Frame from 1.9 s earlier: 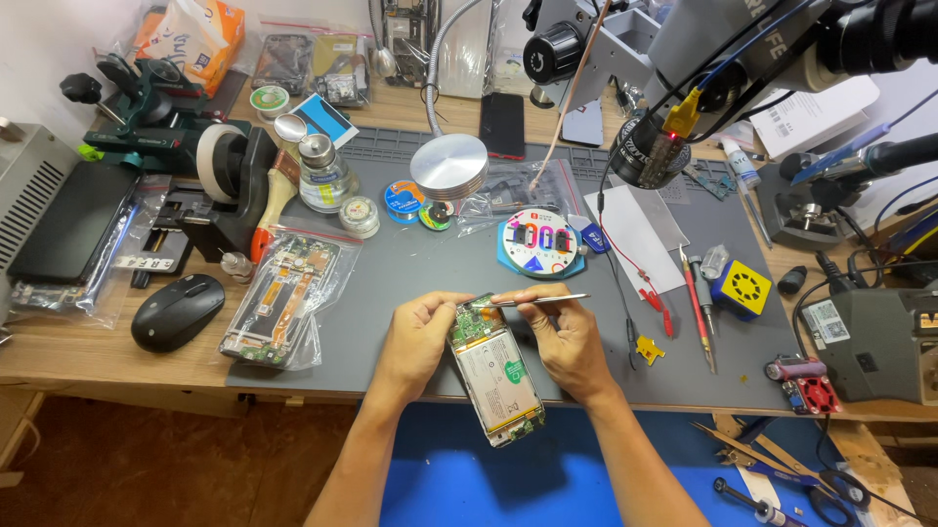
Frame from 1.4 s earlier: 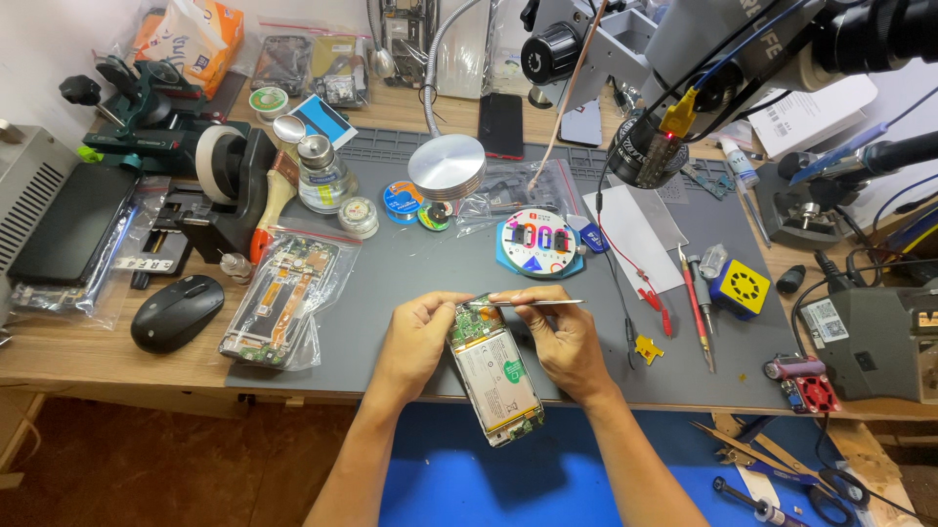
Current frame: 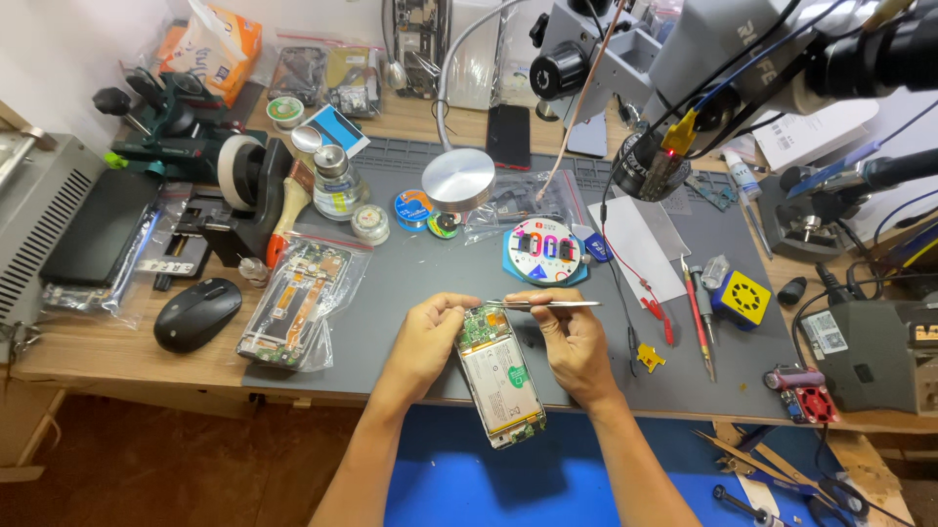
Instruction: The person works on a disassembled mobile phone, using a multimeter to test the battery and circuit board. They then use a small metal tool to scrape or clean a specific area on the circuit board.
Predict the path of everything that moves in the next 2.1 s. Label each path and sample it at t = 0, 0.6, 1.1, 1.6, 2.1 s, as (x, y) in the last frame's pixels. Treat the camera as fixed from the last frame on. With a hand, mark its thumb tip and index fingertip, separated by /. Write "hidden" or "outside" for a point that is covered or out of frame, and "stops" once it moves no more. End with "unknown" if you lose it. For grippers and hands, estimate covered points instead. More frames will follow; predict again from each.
opened phone with exposed battery and green circuit board: (498, 375) (470, 367) stops
left hand: (461, 318)/(480, 305) (486, 323)/(478, 298) (502, 372)/(448, 295) (489, 393)/(454, 304) (488, 392)/(452, 303)

